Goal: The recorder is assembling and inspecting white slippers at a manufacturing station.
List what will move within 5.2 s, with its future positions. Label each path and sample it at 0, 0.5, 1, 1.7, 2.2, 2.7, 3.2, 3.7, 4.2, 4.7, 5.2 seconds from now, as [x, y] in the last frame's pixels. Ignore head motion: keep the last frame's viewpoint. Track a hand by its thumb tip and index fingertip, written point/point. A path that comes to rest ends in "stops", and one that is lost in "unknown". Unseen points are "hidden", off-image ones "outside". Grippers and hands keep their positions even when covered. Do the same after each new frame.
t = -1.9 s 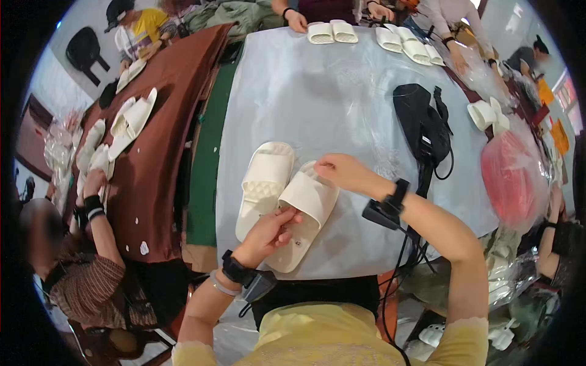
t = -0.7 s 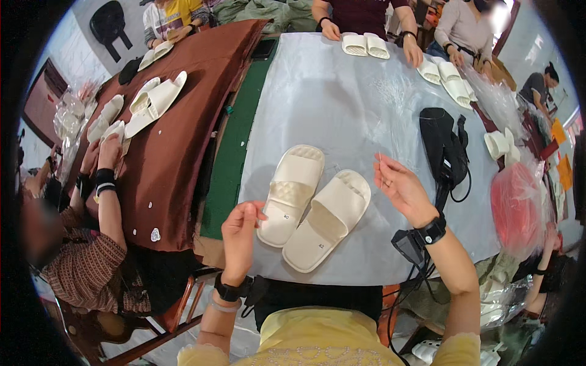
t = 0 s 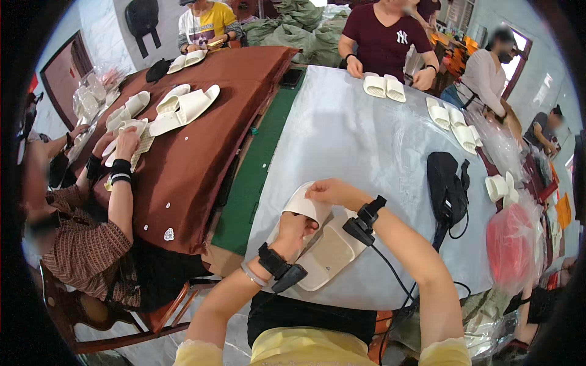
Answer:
white slide slipper: [300, 212] [296, 216] [304, 233] [309, 252] stops
thin clear plastic tie: [307, 203] [317, 197] [330, 196] [350, 195] [344, 187] [344, 197] stops
left hand: [307, 214]/[312, 208] [312, 215]/[314, 206] [322, 223]/[320, 200] [334, 192]/[337, 194] [336, 188]/[339, 189] [336, 200]/[339, 199] [337, 204]/[337, 206] [339, 194]/[340, 196] [339, 196]/[341, 195] [339, 196]/[342, 195] [338, 203]/[339, 200]
right hand: [309, 196]/[309, 197] [325, 190]/[322, 191] [374, 180]/[368, 176] [366, 202]/[361, 199] [350, 195]/[345, 195] [353, 197]/[349, 200] [346, 200]/[348, 197] [351, 201]/[350, 198] [348, 203]/[347, 206] stops

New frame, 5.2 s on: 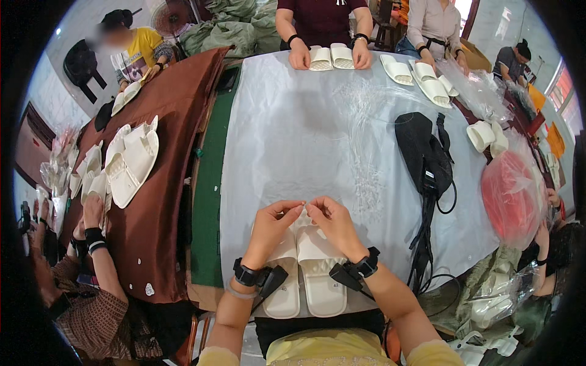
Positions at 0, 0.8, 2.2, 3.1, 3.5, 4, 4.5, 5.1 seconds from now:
thin clear plastic tie: [305, 203] [300, 209] [300, 207] [303, 207] [302, 208] [301, 211] [295, 207] [292, 204]
left hand: [298, 211]/[301, 206] [296, 208]/[293, 207] [294, 205]/[296, 203] [297, 208]/[299, 204] [297, 207]/[298, 204] [296, 208]/[295, 209] [292, 207]/[291, 209] [288, 205]/[288, 207]
right hand: [311, 207]/[310, 208] [306, 211]/[304, 210] [308, 210]/[308, 208] [308, 210]/[308, 209] [308, 211]/[308, 209] [307, 213]/[309, 211] [301, 210]/[300, 208] [297, 208]/[297, 207]

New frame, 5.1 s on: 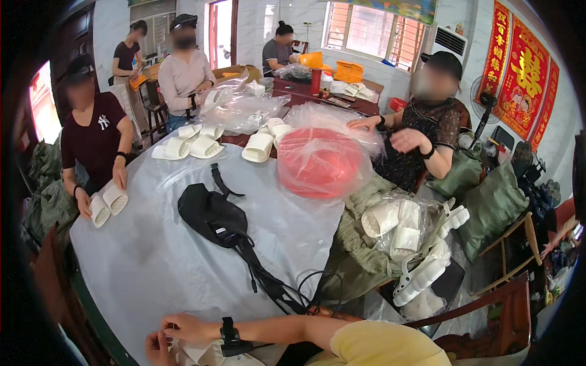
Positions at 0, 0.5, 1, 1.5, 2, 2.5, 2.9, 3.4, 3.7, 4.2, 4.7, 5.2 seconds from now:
thin clear plastic tie: [164, 332] [163, 333] [167, 334] [167, 333] [169, 331] [172, 327] [173, 323] [171, 332] [171, 333] [169, 334] stops
left hand: [160, 335]/[164, 335] [157, 335]/[163, 338] [160, 334]/[164, 336] [158, 334]/[162, 335] [161, 333]/[165, 334] [165, 330]/[167, 329] [170, 328]/[171, 327] [167, 333]/[170, 334] [166, 333]/[168, 334] [164, 334]/[166, 336] stops
right hand: [168, 332]/[169, 331] [168, 332]/[169, 330] [170, 332]/[172, 331] [172, 331]/[173, 329] [175, 329]/[175, 327] [177, 326]/[179, 325] [178, 323]/[180, 322] [174, 330]/[175, 327] [173, 330]/[174, 328] stops

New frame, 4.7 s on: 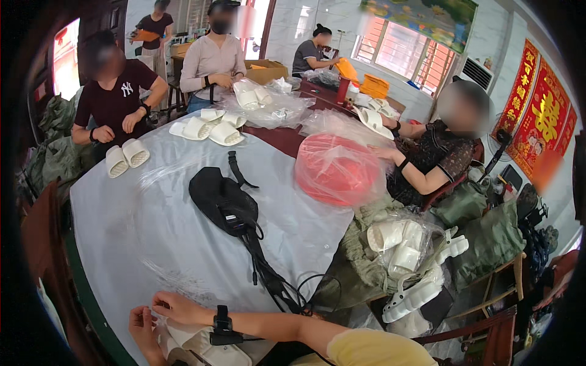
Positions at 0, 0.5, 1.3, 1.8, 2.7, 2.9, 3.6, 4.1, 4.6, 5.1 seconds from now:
white slide slipper: hidden hidden hidden hidden [76, 293] [89, 270] [90, 311] outside outside outside
white slide slipper: hidden hidden hidden hidden [70, 271] [88, 248] [92, 283] [205, 354] [226, 356] [204, 348]
thin clear plastic tie: [151, 309] [153, 310] [162, 302] [158, 301] hidden hidden hidden hidden hidden hidden
left hand: [145, 309]/[147, 310] [147, 310]/[150, 312] [158, 304]/[159, 304] [153, 303]/[152, 300] [105, 277]/[98, 273] [102, 258]/[106, 279] [73, 309]/[77, 294] outside outside outside
right hand: [156, 308]/[159, 306] [158, 309]/[160, 308] [167, 302]/[169, 303] [163, 305]/[164, 306] [257, 182]/[250, 172] [233, 248]/[222, 239] [174, 288]/[173, 276] [209, 348]/[195, 364] [225, 346]/[212, 317] [227, 343]/[213, 332]

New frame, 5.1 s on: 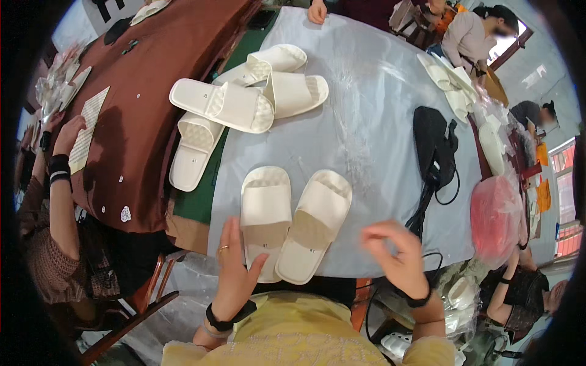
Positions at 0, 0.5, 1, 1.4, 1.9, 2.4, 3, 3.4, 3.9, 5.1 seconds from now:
left hand: [263, 256]/[234, 221] outside [293, 318]/[303, 311] [244, 313]/[254, 310] [298, 306]/[306, 306] [317, 270]/[322, 268] [315, 273]/[318, 273] [313, 277]/[315, 276] [319, 266]/[318, 251] [319, 263]/[304, 228]
right hand: [366, 247]/[371, 227] [487, 316]/[504, 278] [462, 311]/[483, 259] [416, 334]/[436, 276] unknown

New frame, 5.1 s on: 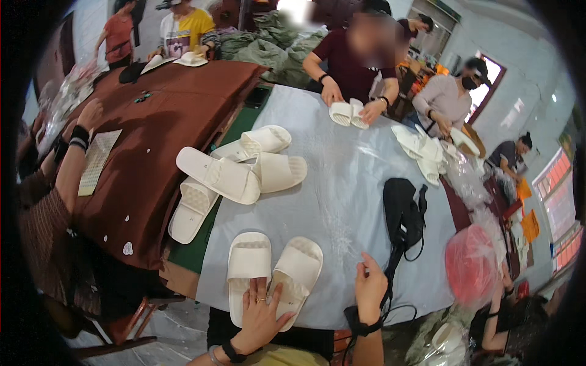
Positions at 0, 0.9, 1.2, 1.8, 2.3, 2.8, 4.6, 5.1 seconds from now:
white slide slipper: [294, 279] [294, 279] [294, 279] [294, 279] [294, 279] [294, 279] [295, 287] [289, 291]
thin clear plastic tie: [358, 252] [316, 322] [307, 302] hidden hidden [313, 328] [297, 280] [292, 269]
left hand: [294, 317]/[281, 287] [314, 305]/[319, 305] [303, 305]/[308, 306] [266, 335]/[273, 337] [310, 350]/[316, 349] [215, 310]/[227, 321] [287, 299]/[292, 308] [292, 288]/[293, 297]
right hand: [362, 267]/[362, 262] [315, 345]/[314, 336] [327, 274]/[323, 255] [338, 263]/[336, 255] [345, 343]/[343, 341] [396, 306]/[394, 304] [313, 271]/[309, 262] [295, 257]/[291, 254]

